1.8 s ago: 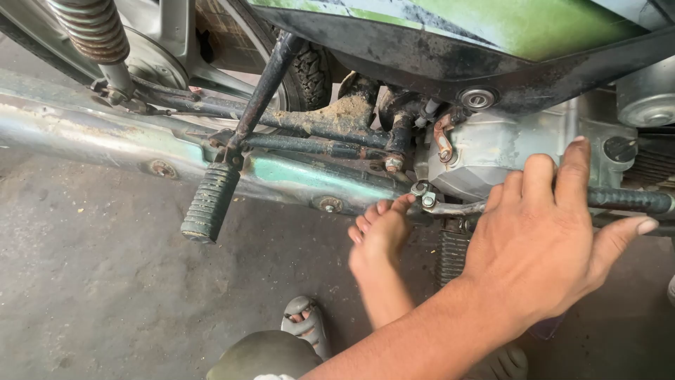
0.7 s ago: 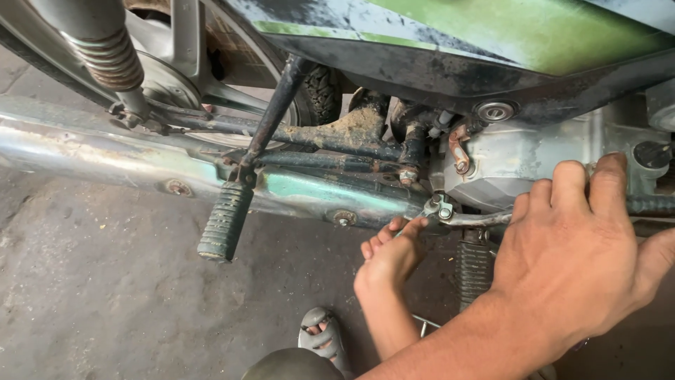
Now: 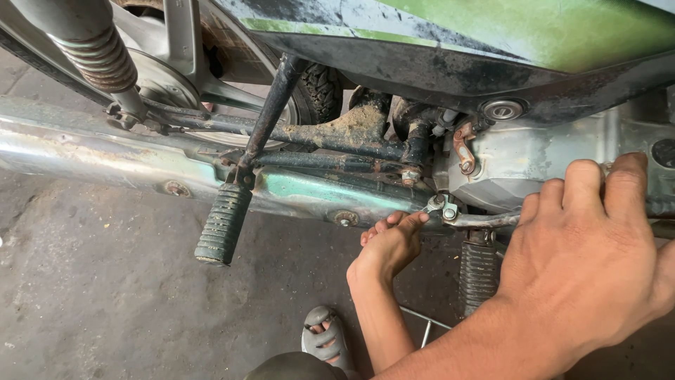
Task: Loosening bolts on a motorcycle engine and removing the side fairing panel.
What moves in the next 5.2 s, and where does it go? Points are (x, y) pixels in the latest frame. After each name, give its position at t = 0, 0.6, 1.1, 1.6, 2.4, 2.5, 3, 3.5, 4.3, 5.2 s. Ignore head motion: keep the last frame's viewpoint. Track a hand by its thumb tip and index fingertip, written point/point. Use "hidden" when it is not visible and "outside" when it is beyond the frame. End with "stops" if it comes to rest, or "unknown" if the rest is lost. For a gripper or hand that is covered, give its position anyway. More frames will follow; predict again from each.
small open-end wrench: (424, 212) (435, 229) (444, 242) (411, 213) (434, 244) (410, 233) (407, 209) (407, 210) (408, 212) (441, 230)
kick-start lever with rubber grip: (503, 220) (506, 220) (498, 221) (487, 213) (489, 215) (488, 208) stops
small clamp bolt: (439, 201) (442, 202) (442, 202) (427, 197) (431, 199) (431, 193) (426, 190) (428, 191) (427, 189) (432, 192)
left hand: outside/(620, 167) outside/(626, 196) outside/(616, 199) (670, 244)/(601, 189) outside/(607, 184) outside/(600, 188) (663, 226)/(591, 184) outside/(594, 185) (672, 219)/(594, 186) outside/(607, 172)
right hand: (420, 202)/(386, 209) (444, 210)/(428, 239) (455, 242)/(426, 254) (419, 219)/(386, 220) (435, 250)/(413, 249) (408, 230)/(389, 229) (402, 204)/(383, 199) (417, 214)/(397, 218) (409, 207)/(393, 207) (447, 219)/(430, 227)

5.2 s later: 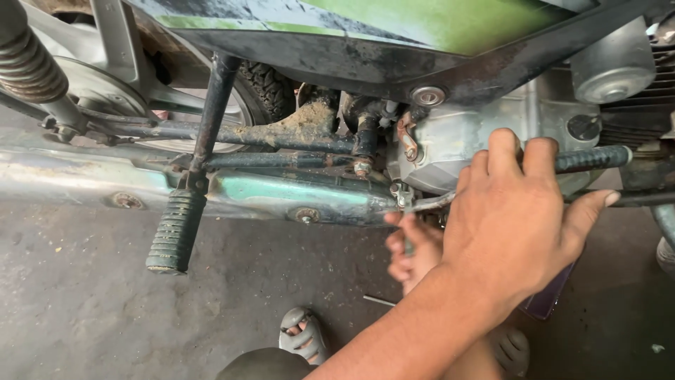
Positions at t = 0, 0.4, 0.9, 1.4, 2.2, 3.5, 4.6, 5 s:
small open-end wrench: (406, 225) (378, 208) (400, 217) (412, 202) (372, 205) (513, 187) (482, 191) (480, 193)
kick-start lever with rubber grip: (446, 197) (443, 196) (445, 195) (447, 188) (438, 189) (487, 149) (468, 155) (467, 162)
left hand: (612, 201)/(543, 164) (605, 196)/(540, 160) (605, 198)/(540, 164) (595, 192)/(533, 166) (587, 187)/(525, 163) (387, 205)/(386, 191) (392, 188)/(382, 185) (392, 187)/(386, 187)
right hand: (411, 214)/(396, 223) (376, 205)/(355, 205) (396, 207)/(381, 212) (425, 201)/(400, 198) (367, 207)/(357, 206) (464, 184)/(487, 175) (431, 185)/(442, 172) (429, 189)/(441, 176)

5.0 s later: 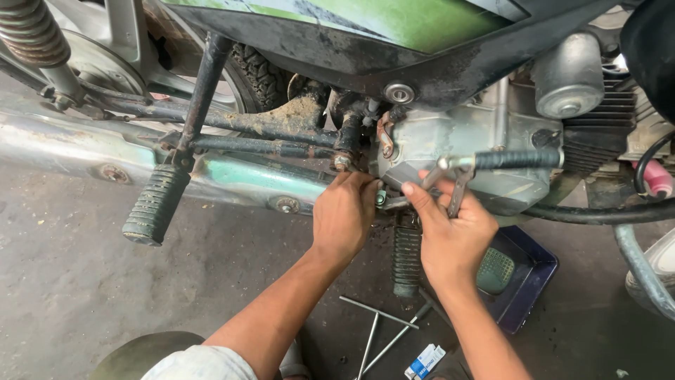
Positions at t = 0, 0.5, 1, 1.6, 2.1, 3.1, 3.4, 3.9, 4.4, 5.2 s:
small open-end wrench: (458, 194) (457, 186) (460, 188) (448, 179) (465, 184) (462, 183) stops
kick-start lever with rubber grip: (448, 164) (442, 152) (449, 155) (432, 149) (465, 168) (450, 165) (451, 163) (447, 165) stops
right hand: (410, 186)/(423, 175) (406, 182)/(421, 169) (411, 185)/(425, 170) (402, 184)/(416, 175) (437, 196)/(432, 180) (431, 195)/(428, 180) stops

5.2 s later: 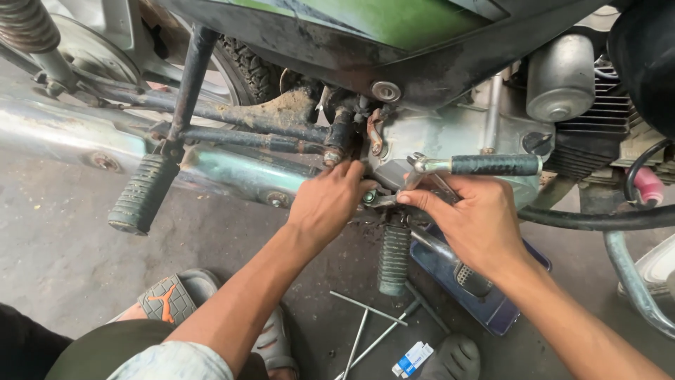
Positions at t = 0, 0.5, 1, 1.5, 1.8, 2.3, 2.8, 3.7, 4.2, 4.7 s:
left hand: (373, 185)/(356, 175) (368, 185)/(354, 176) (364, 185)/(356, 177) (364, 184)/(350, 175) (361, 183)/(353, 173) (359, 184)/(346, 184) (363, 178)/(351, 179) (364, 182)/(351, 171) (365, 186)/(349, 174) (364, 183)/(344, 180)

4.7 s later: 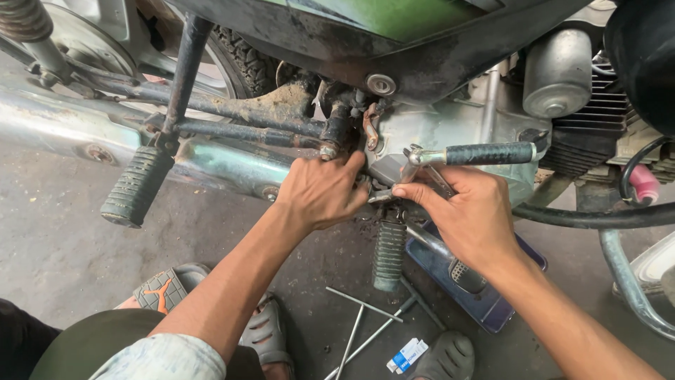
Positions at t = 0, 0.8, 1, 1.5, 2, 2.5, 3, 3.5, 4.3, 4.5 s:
small open-end wrench: (438, 178) (424, 171) hidden hidden hidden hidden hidden hidden (429, 167) (425, 166)
kick-start lever with rubber grip: (422, 157) (434, 155) (392, 208) (400, 187) (364, 235) (342, 237) (352, 245) (335, 249) (430, 191) (428, 190)
left hand: (362, 180)/(342, 177) (364, 179)/(348, 178) (356, 180)/(351, 177) (361, 181)/(354, 178) (366, 184)/(355, 180) (352, 189)/(348, 174) (359, 201)/(356, 183) (356, 210)/(357, 178) (339, 195)/(352, 173) (361, 187)/(346, 177)
right hand: (402, 191)/(406, 178) (399, 183)/(402, 175) (379, 197)/(381, 204) (352, 162)/(367, 188) (324, 195)/(326, 198) (314, 188)/(315, 186) (329, 195)/(323, 203) (308, 218)/(324, 245) (393, 157)/(399, 197) (390, 154)/(398, 200)

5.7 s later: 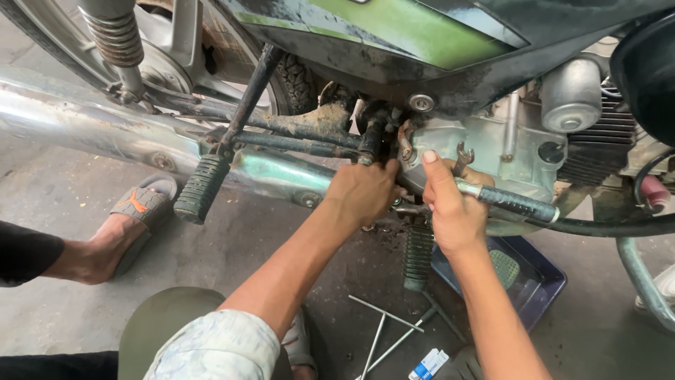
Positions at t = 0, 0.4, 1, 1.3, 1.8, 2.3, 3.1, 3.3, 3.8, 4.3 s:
small open-end wrench: (460, 167) (458, 165) (456, 163) (447, 162) (434, 161) hidden hidden hidden hidden hidden
kick-start lever with rubber grip: (464, 187) (461, 187) (460, 184) (453, 177) (449, 177) (423, 243) (437, 244) (468, 258) (352, 338) (350, 311)
left hand: (403, 192)/(385, 175) (399, 187)/(382, 188) (385, 179)/(390, 169) (360, 255)/(337, 246) (328, 256)/(311, 257) (379, 229)/(370, 227) (309, 241)/(307, 233) (317, 235)/(308, 227) (298, 223)/(300, 219) (300, 211)/(305, 209)
right hand: (431, 157)/(437, 197) (429, 157)/(433, 197) (428, 155)/(429, 194) (420, 155)/(420, 178) (411, 164)/(430, 188) (386, 200)/(393, 211) (401, 206)/(406, 219) (407, 224)/(411, 237) (335, 320)/(348, 337) (300, 287)/(306, 267)

